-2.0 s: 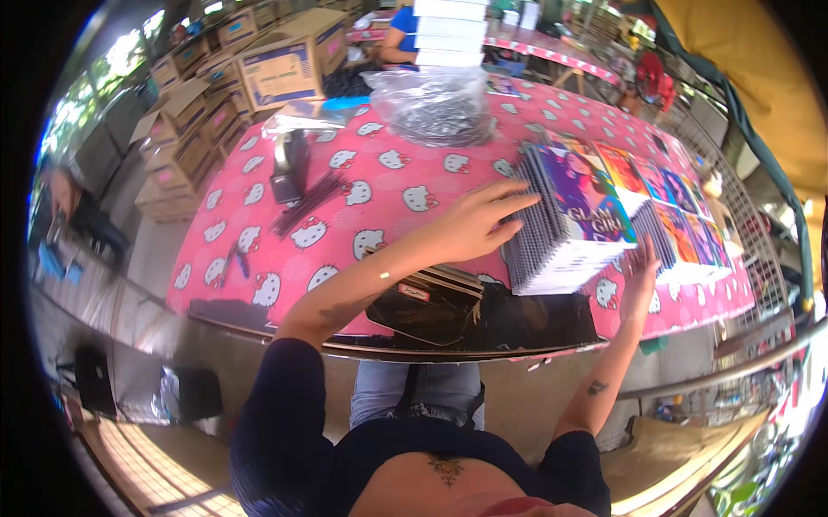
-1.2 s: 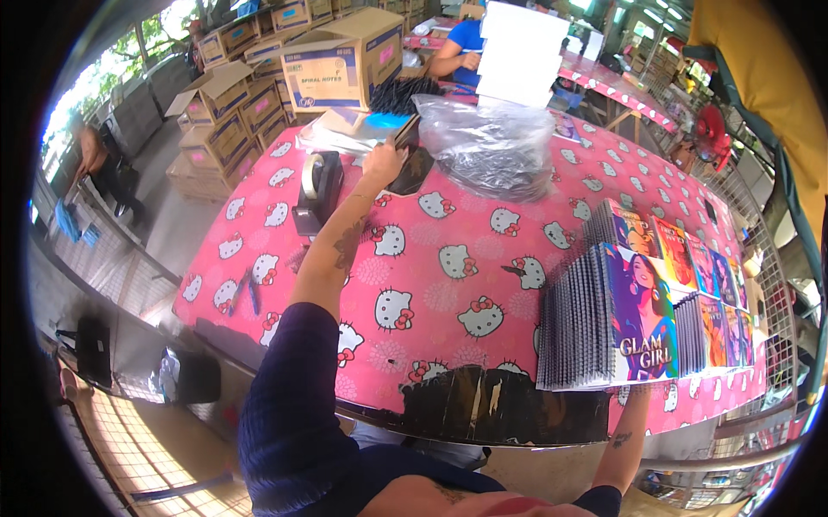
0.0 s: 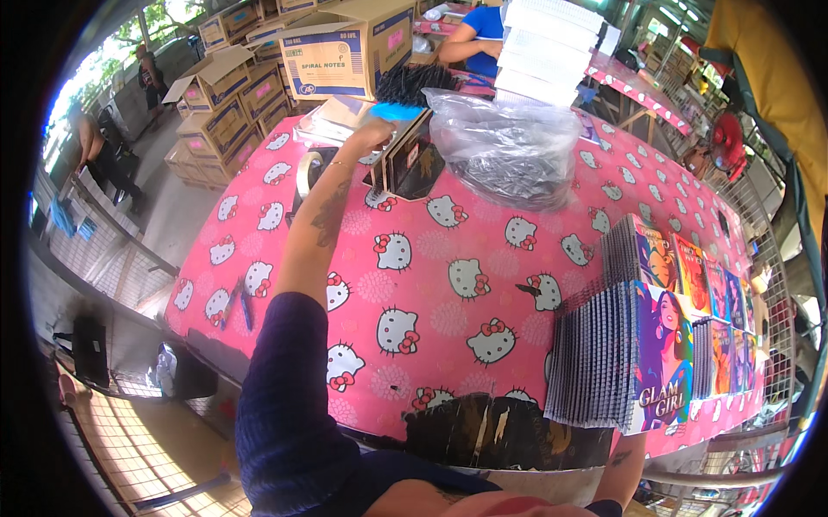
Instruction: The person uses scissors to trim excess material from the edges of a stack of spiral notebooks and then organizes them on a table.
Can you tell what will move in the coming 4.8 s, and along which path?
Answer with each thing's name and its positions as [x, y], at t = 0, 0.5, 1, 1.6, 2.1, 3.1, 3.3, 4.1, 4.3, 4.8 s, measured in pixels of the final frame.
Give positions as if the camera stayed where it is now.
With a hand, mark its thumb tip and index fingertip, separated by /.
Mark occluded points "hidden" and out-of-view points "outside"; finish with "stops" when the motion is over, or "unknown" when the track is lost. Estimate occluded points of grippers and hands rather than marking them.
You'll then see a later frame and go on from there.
stack of Glam Girl spiral notebooks: [621, 358] [596, 342] [568, 340] [562, 429] stops
blue-handled cutters: [238, 304] [238, 304] [245, 296] [464, 439] [511, 422] [503, 434] [503, 414] stops
left hand: [401, 123]/[395, 133] [317, 218]/[309, 191] [254, 299]/[236, 284] [472, 421]/[488, 401] [519, 398]/[532, 386] [516, 407]/[523, 400] [510, 385]/[522, 374] [515, 394]/[525, 386] [508, 393]/[518, 384] [510, 385]/[517, 385]
right hand: [630, 444]/[619, 438] [643, 401]/[628, 390] [596, 302]/[577, 303] [718, 324]/[700, 283] [528, 345]/[529, 327] [532, 345]/[535, 327] [519, 343]/[518, 321] [517, 326]/[517, 313] [501, 314]/[509, 298] [504, 344]/[527, 326]

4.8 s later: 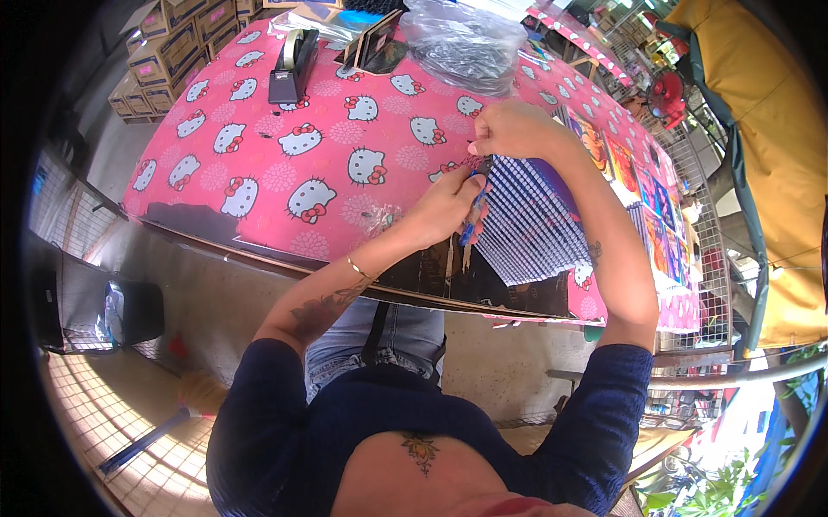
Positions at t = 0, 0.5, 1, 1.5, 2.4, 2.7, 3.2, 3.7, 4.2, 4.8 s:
blue-handled cutters: [477, 194] [472, 200] [467, 205] [466, 209] [462, 208] [460, 222] [462, 218] [458, 224] [456, 230] [453, 231]
left hand: [483, 180]/[486, 192] [477, 186]/[480, 194] [474, 191]/[477, 201] [468, 198]/[470, 208] [466, 198]/[469, 207] [460, 208]/[464, 217] [463, 204]/[466, 213] [460, 211]/[462, 220] [458, 219]/[461, 225] [456, 218]/[459, 228]
right hand: [474, 150]/[491, 143] [473, 155]/[486, 147] [466, 161]/[481, 151] [459, 163]/[475, 152] [466, 170]/[470, 157] [450, 172]/[464, 158] [466, 177]/[467, 166] [468, 172]/[465, 167] [448, 175]/[453, 165] [457, 177]/[452, 174]

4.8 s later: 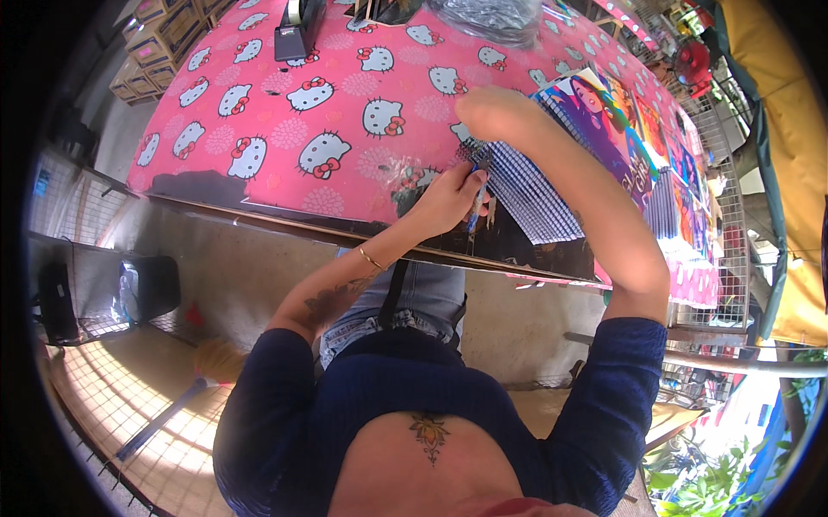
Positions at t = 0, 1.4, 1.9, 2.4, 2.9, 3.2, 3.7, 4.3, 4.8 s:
blue-handled cutters: [477, 184] [472, 182] [468, 185] [468, 188] [468, 201] [464, 193] stops
left hand: [481, 170]/[483, 181] [473, 169]/[476, 180] [474, 170]/[477, 180] [471, 171]/[474, 183] [468, 180]/[470, 191] [470, 177]/[472, 187] [466, 173]/[468, 187] stops
right hand: [481, 127]/[476, 124] [472, 135]/[468, 130] [471, 137]/[465, 132] [466, 137]/[463, 135] [467, 142]/[461, 138] [468, 143]/[461, 137] [463, 142]/[460, 138] stops

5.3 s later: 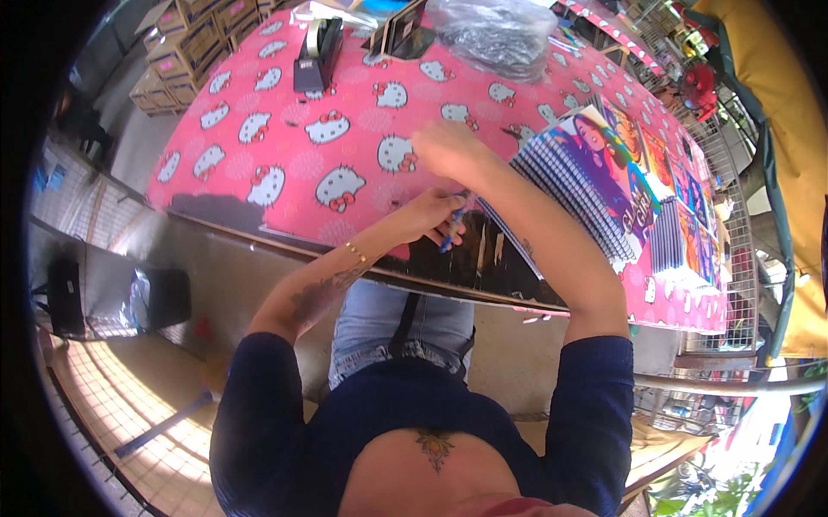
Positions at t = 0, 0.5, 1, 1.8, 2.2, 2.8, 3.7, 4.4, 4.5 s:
stack of Glam Girl spiral notebooks: [580, 191] [580, 191] [580, 191] [580, 191] [564, 210] stops
blue-handled cutters: [454, 220] [345, 130] [344, 132] [339, 130] [464, 171] [521, 165] [507, 187] [496, 174] [497, 178]
clear plastic bag of black wire: [494, 36] [483, 22] [492, 42] [499, 44] stops
left hand: [462, 193]/[461, 207] [351, 131]/[349, 133] [351, 132]/[350, 133] [335, 122]/[337, 124] [455, 145]/[466, 149] [515, 175]/[519, 153] [494, 165]/[509, 177] [501, 180]/[502, 164] [502, 181]/[501, 164]
right hand: [426, 155]/[425, 150] outside [520, 40]/[527, 38] [532, 2]/outside [547, 176]/[527, 130] [545, 168]/[531, 140] [549, 165]/[532, 138] stops

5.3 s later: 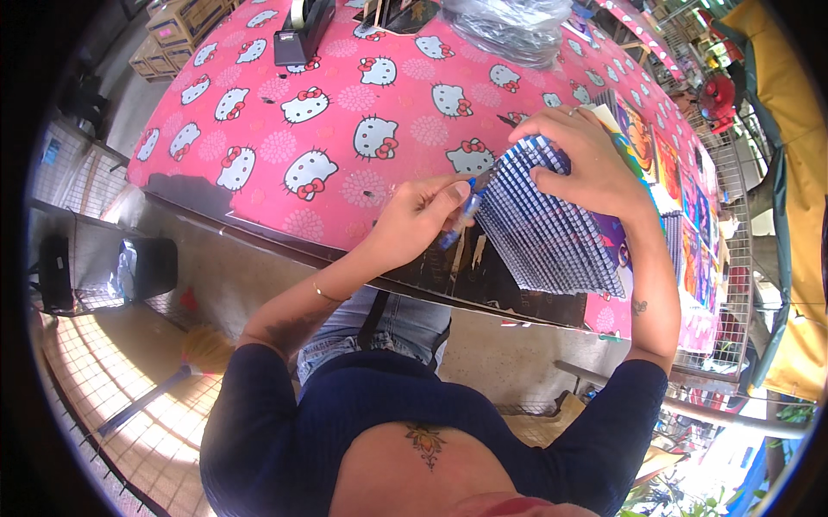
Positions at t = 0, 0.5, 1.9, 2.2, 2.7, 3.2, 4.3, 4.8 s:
stack of Glam Girl spiral notebooks: [559, 220] [560, 219] [559, 218] [559, 218] [556, 218] [554, 219] [555, 218] [583, 203]
blue-handled cutters: [468, 204] [469, 213] [462, 219] [453, 209] [458, 220] [452, 208] [451, 224] [407, 184]
left hand: [465, 189]/[475, 186] [462, 193]/[475, 194] [455, 201]/[466, 212] [461, 208]/[457, 192] [452, 203]/[459, 209] [448, 211]/[454, 209] [444, 210]/[454, 212] [414, 202]/[415, 174]
right hand: [545, 173]/[527, 141] [544, 172]/[525, 140] [544, 173]/[523, 139] [543, 172]/[523, 138] [544, 173]/[523, 137] [544, 173]/[523, 138] [543, 173]/[522, 139] [643, 93]/[628, 65]

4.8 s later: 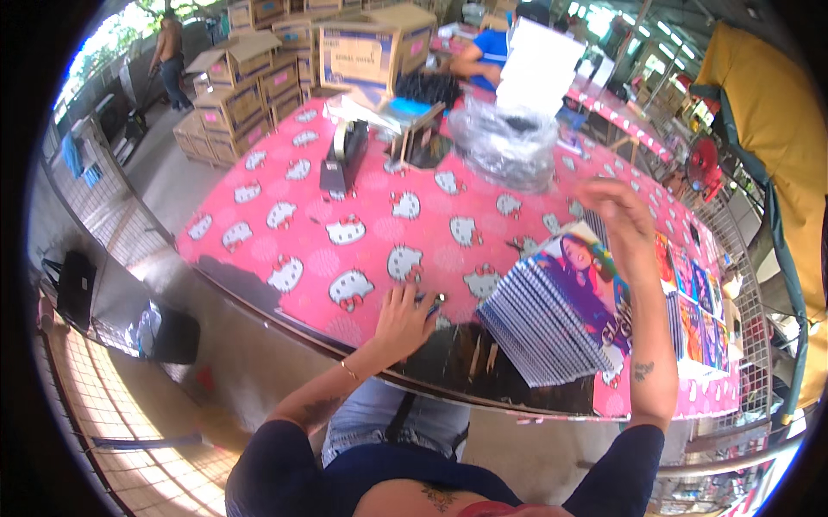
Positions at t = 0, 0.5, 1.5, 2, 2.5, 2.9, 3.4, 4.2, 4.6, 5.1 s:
stack of Glam Girl spiral notebooks: [559, 305] [559, 305] [559, 305] [559, 305] [547, 319] stops
blue-handled cutters: [431, 304] [430, 305] [428, 305] [425, 282] [464, 333] [461, 339] [460, 340] [456, 320] [457, 337] [461, 325]
left hand: [437, 319]/[437, 296] [432, 322]/[430, 299] [431, 318]/[431, 295] [431, 299]/[428, 278] [458, 319]/[469, 328] [455, 324]/[466, 332] [462, 326]/[465, 325] [459, 327]/[460, 333] [453, 320]/[459, 332] [464, 329]/[462, 318]

